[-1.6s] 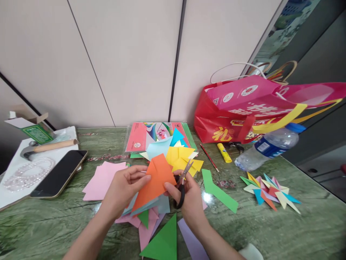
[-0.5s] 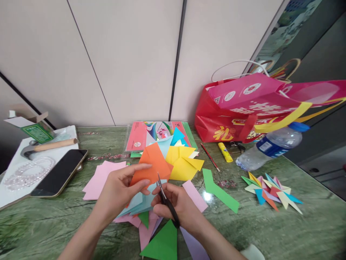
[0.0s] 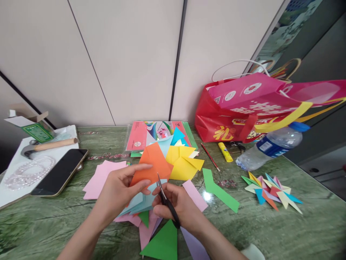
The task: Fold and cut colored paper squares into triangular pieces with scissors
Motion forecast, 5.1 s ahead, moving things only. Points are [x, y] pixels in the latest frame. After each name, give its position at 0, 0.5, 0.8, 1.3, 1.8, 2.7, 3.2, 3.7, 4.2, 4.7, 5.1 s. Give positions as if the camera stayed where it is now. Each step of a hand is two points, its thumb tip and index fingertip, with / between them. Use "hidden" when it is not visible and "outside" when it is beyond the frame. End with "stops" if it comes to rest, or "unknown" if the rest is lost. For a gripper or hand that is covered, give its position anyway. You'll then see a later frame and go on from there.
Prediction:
folded orange paper: [151, 165] [151, 166] [151, 165] [150, 165] [151, 165] [153, 174] stops
left hand: [154, 181]/[152, 167] [153, 182]/[153, 168] [152, 181]/[152, 167] [151, 181]/[151, 167] [150, 182]/[151, 167] [156, 177]/[157, 185] [154, 177]/[155, 188] [153, 177]/[155, 186] [153, 177]/[156, 186] [155, 179]/[157, 189] [154, 180]/[157, 187]
right hand: [153, 216]/[155, 197] [152, 216]/[155, 198] [152, 217]/[156, 199] [152, 216]/[158, 201] [152, 211]/[158, 204] [151, 218]/[154, 199] [151, 218]/[155, 200] [152, 220]/[156, 201] stops

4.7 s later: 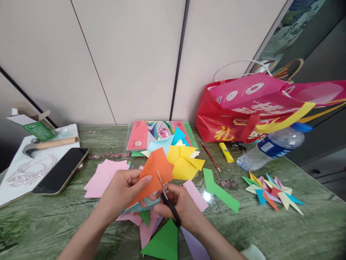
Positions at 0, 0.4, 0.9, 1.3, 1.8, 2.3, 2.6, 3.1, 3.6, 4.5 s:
black-handled scissors: [165, 197] [165, 196] [165, 197] [166, 200] [165, 200] [166, 199] [166, 199] [163, 200] [163, 207] [166, 207]
folded orange paper: [154, 173] [153, 174] [149, 179] [152, 189] [151, 189] [151, 189] [152, 189] [146, 184] [136, 192] [148, 210]
left hand: [156, 179]/[157, 189] [155, 180]/[158, 186] [147, 168]/[139, 187] [156, 179]/[155, 191] [156, 178]/[156, 190] [156, 179]/[157, 192] [157, 179]/[156, 193] [146, 170]/[146, 177] [141, 171]/[140, 184] [156, 181]/[149, 198]
right hand: [153, 217]/[158, 201] [152, 212]/[158, 202] [152, 209]/[158, 204] [152, 219]/[153, 195] [152, 214]/[152, 196] [153, 212]/[154, 199] [151, 212]/[156, 200] [152, 219]/[157, 197] [152, 230]/[149, 196] [152, 235]/[150, 196]

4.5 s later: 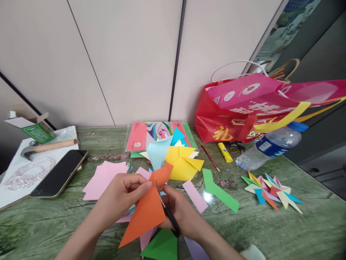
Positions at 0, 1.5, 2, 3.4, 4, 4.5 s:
black-handled scissors: [165, 208] [166, 205] [169, 207] [174, 176] [177, 179] [170, 178]
folded orange paper: [147, 211] [151, 210] [153, 218] [121, 188] stops
orange paper strip: [162, 175] [163, 175] [165, 173] [165, 187] [183, 205] [183, 205]
left hand: [155, 182]/[148, 199] [153, 178]/[146, 195] [156, 183]/[147, 199] [150, 201]/[155, 194] [156, 196]/[161, 180] [158, 197]/[163, 183]
right hand: [151, 236]/[149, 197] [150, 228]/[156, 207] [150, 219]/[155, 203] [168, 179]/[174, 171] [171, 183]/[176, 177] [169, 183]/[168, 177]

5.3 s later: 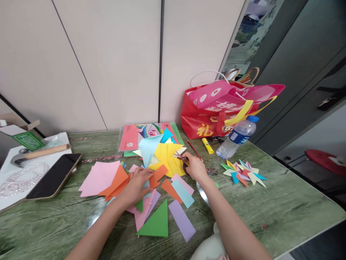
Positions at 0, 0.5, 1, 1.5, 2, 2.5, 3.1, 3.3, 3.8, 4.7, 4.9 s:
black-handled scissors: [183, 160] [196, 154] [194, 154] [191, 155] [187, 156] [176, 165] [156, 192] [157, 191] [157, 189] stops
folded yellow paper: [171, 160] [181, 137] [176, 141] [172, 143] [168, 143] [150, 162] [136, 154] [140, 156] [143, 155] stops
orange paper strip: [171, 191] [171, 191] [178, 198] [179, 192] [183, 187] stops
orange paper strip: [159, 174] [160, 180] [166, 179] [166, 178] [177, 186] [177, 186] hidden hidden hidden hidden hidden
light blue paper strip: [183, 193] [183, 193] [183, 193] [184, 186] [194, 193] stops
purple paper strip: [182, 220] [182, 220] [182, 220] [189, 207] [188, 207] [188, 207] hidden hidden hidden hidden hidden
left hand: [150, 189]/[157, 177] [150, 189]/[160, 181] [174, 205]/[187, 190] [179, 209]/[182, 185] [160, 173]/[161, 170] [149, 166]/[149, 169] [143, 160]/[144, 160] [148, 162]/[150, 159] [151, 162]/[152, 158] [154, 165]/[153, 173] [155, 164]/[156, 169]
right hand: [186, 166]/[182, 160] [189, 151]/[195, 149] [184, 152]/[190, 151] [180, 154]/[187, 153] [176, 157]/[181, 155] [168, 167]/[169, 159] [146, 212]/[147, 195] [146, 206]/[148, 192] [146, 202]/[148, 190] stops

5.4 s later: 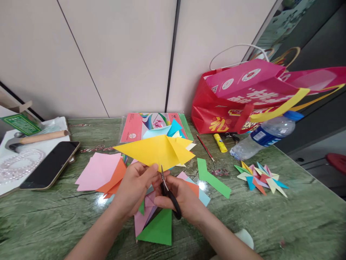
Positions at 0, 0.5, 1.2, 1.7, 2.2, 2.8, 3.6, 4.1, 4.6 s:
left hand: [166, 164]/[166, 162] [160, 166]/[130, 136] [154, 168]/[150, 148] [156, 169]/[149, 148] [156, 170]/[148, 148] [157, 171]/[148, 149] [157, 171]/[147, 149] [155, 171]/[147, 150] [148, 167]/[140, 147]
right hand: [153, 204]/[158, 192] [155, 211]/[155, 192] [155, 209]/[151, 190] [153, 210]/[155, 196] [151, 211]/[153, 197] [152, 211]/[155, 198] [150, 214]/[154, 200] [149, 208]/[154, 200] [149, 206]/[154, 202]

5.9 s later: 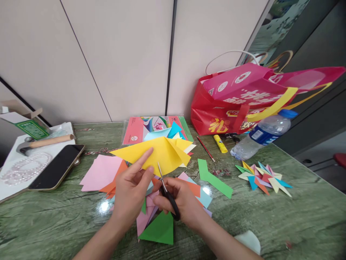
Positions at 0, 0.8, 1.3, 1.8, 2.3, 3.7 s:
folded yellow paper: [153, 155] [153, 156] [160, 158] stops
left hand: [153, 167]/[149, 150] [153, 167]/[148, 150] [160, 172]/[155, 154] [160, 172]/[156, 154] [160, 172]/[155, 153] [153, 167]/[150, 150]
right hand: [152, 201]/[155, 196] [152, 201]/[157, 196] [152, 204]/[160, 191] [152, 200]/[158, 190] [152, 198]/[158, 190] [153, 212]/[154, 190]

